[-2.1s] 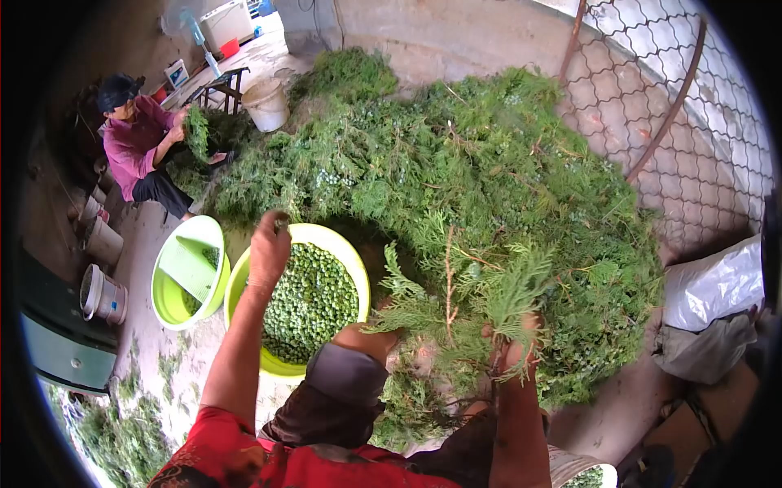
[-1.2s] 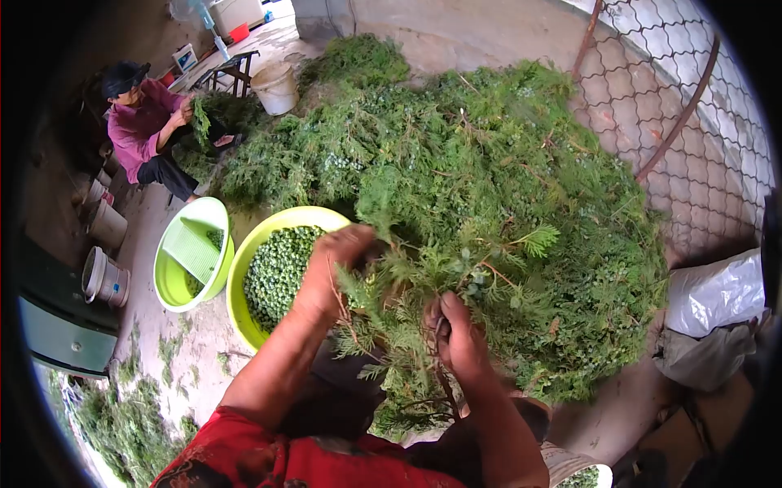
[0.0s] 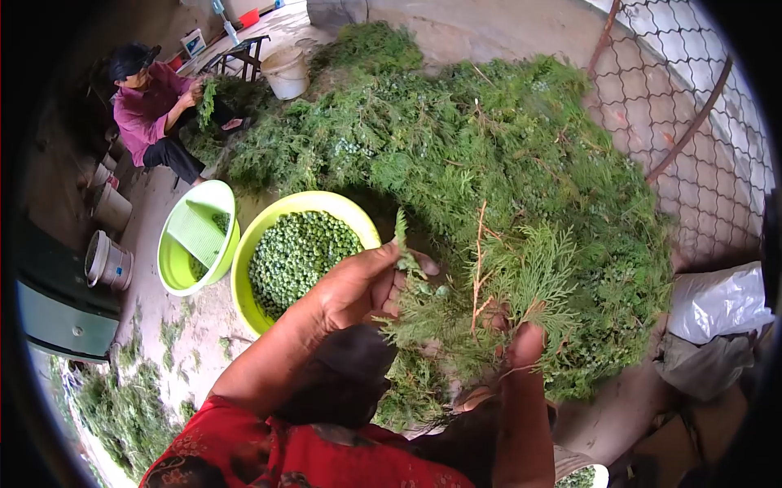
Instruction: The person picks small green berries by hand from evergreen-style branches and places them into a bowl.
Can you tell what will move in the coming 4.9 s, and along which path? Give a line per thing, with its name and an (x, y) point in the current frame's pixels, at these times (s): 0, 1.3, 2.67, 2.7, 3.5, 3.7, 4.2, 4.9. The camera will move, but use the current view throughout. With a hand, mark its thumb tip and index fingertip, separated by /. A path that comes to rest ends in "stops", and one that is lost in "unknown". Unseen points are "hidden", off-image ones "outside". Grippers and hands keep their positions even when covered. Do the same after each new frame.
large evergreen branch: (483, 299) (467, 304) (479, 292) (477, 293) (473, 304) (469, 299) (486, 284) (482, 305)
left hand: (402, 237)/(430, 266) (430, 293)/(428, 271) (385, 242)/(392, 251) (373, 230)/(382, 244) (425, 299)/(427, 310) (405, 298)/(406, 287) (445, 302)/(457, 291) (436, 227)/(437, 217)
right hand: (532, 296)/(507, 291) (516, 295)/(497, 292) (529, 304)/(505, 300) (529, 306)/(505, 300) (521, 339)/(495, 308) (518, 309)/(496, 289) (485, 297)/(479, 293) (461, 329)/(465, 309)

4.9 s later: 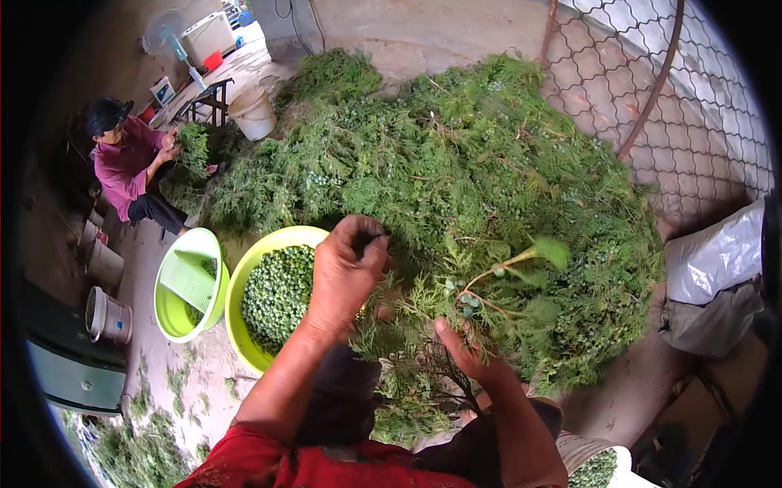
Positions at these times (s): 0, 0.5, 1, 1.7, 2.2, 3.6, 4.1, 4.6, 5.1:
large evergreen branch: (450, 311) (446, 322) (444, 318) (444, 319) (449, 312) (452, 287) (465, 282) (453, 272) (496, 266)
left hand: (388, 245)/(387, 235) (441, 295)/(446, 292) (422, 288)/(429, 293) (351, 249)/(352, 242) (347, 279)/(356, 270) (442, 287)/(440, 276) (460, 300)/(452, 290) (454, 280)/(449, 269) (420, 296)/(417, 292)
right hand: (434, 337)/(433, 317) (433, 339)/(432, 322) (432, 338)/(431, 319) (439, 336)/(434, 325) (441, 334)/(440, 313) (442, 327)/(452, 315) (456, 311)/(458, 308) (460, 294)/(467, 291) (506, 274)/(516, 277)

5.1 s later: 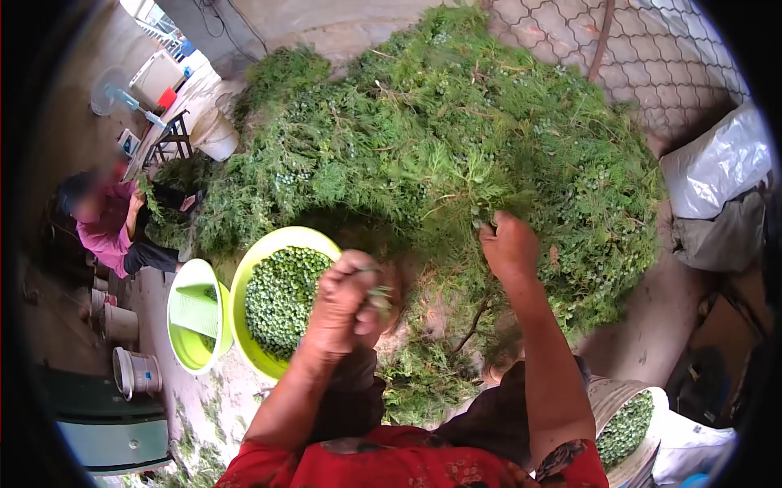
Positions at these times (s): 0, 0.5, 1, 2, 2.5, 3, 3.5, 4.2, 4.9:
large evergreen branch: (467, 220) (429, 238) (433, 244) (413, 250) (424, 237) (422, 243) (417, 238) (432, 234) (434, 236)
left hand: (370, 275)/(366, 271) (358, 269)/(356, 267) (378, 253)/(388, 263) (387, 265)/(385, 250) (328, 312)/(332, 276) (267, 289)/(269, 286) (429, 269)/(432, 270) (415, 269)/(424, 275) (346, 292)/(344, 280)
right hand: (479, 226)/(492, 226) (453, 248)/(466, 244) (457, 252)/(467, 246) (437, 256)/(450, 252) (471, 249)/(471, 244) (453, 251)/(462, 244) (436, 255)/(449, 248) (447, 254)/(449, 247) (451, 260)/(452, 250)

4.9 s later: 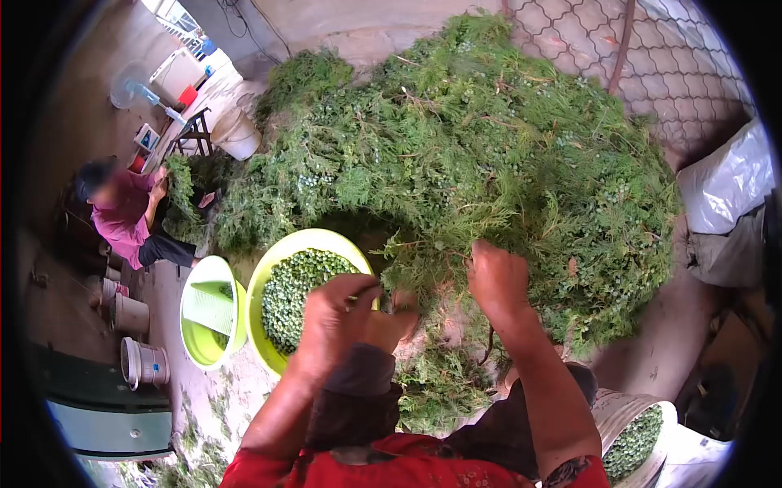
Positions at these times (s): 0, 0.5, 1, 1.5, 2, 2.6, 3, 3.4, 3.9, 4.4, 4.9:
large evergreen branch: (462, 244) (462, 243) (466, 240) (446, 243) (457, 238) (482, 214) (516, 208) (503, 214) (508, 211) (496, 225) (455, 279)
left hand: (375, 295)/(374, 283) (413, 268)/(409, 256) (392, 263)/(390, 254) (390, 245)/(399, 251) (395, 309)/(386, 278) (423, 307)/(410, 298) (254, 253)/(253, 252) (357, 290)/(359, 284) (418, 302)/(417, 278) (470, 328)/(481, 325) (469, 346)/(474, 355)
right hand: (477, 268)/(479, 258) (476, 268)/(475, 257) (471, 267)/(471, 263) (459, 263)/(458, 256) (465, 257)/(466, 264) (470, 258)/(467, 264) (545, 202)/(539, 214) (527, 207)/(519, 220) (547, 222)/(539, 230) (534, 210)/(530, 231) (472, 243)/(476, 266)

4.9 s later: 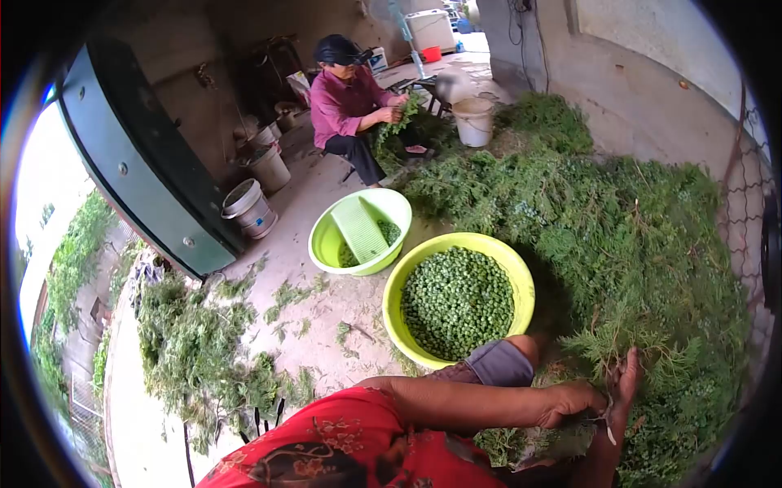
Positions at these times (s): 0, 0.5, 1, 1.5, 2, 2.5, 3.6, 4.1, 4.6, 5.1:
large evergreen branch: (621, 360) (617, 355) (224, 203) hidden hidden hidden hidden hidden hidden hidden
small evergreen sprig with berries: hidden hidden hidden hidden hidden hidden (714, 360) (647, 341) (640, 343) (633, 344)
left hand: (611, 403)/(608, 411) (592, 357)/(594, 382) (225, 217)/(228, 221) (381, 284)/(382, 281) (536, 447)/(547, 445) (536, 437)/(544, 438) (568, 428)/(578, 428) (642, 352)/(648, 347) (626, 351)/(629, 336) (628, 333)/(629, 327)
right hand: (635, 347)/(625, 363) (626, 354)/(611, 360) (625, 344)/(620, 356) (616, 358)/(614, 358) (637, 313)/(639, 304) (633, 327)/(634, 322) (701, 377)/(690, 391) (641, 372)/(640, 386) (640, 366)/(649, 350) (637, 358)/(637, 356)

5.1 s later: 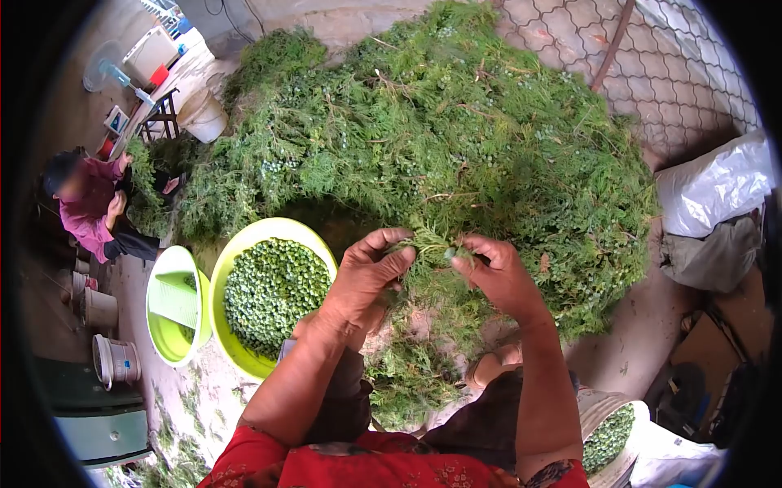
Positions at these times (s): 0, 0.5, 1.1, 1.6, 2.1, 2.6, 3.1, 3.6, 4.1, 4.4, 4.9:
small evergreen sprig with berries: (434, 250) (437, 254) (430, 256) (443, 260) (445, 250) (479, 240) (439, 251) (443, 247) (443, 242) (452, 238) (474, 237)
left hand: (410, 249)/(410, 237) (414, 258)/(414, 246) (371, 228)/(379, 230) (436, 274)/(431, 254) (446, 272)/(444, 263) (343, 220)/(353, 218) (436, 263)/(443, 243) (430, 255)/(439, 250) (440, 259)/(434, 262) (305, 204)/(311, 209) (401, 315)/(415, 333)
right hand: (455, 260)/(456, 253) (464, 256)/(481, 268) (457, 258)/(471, 265) (454, 263)/(473, 272) (460, 268)/(458, 261) (489, 262)/(478, 239) (441, 264)/(434, 256) (450, 248)/(444, 260) (445, 242)/(442, 245) (457, 225)/(453, 235) (512, 212)/(487, 224)

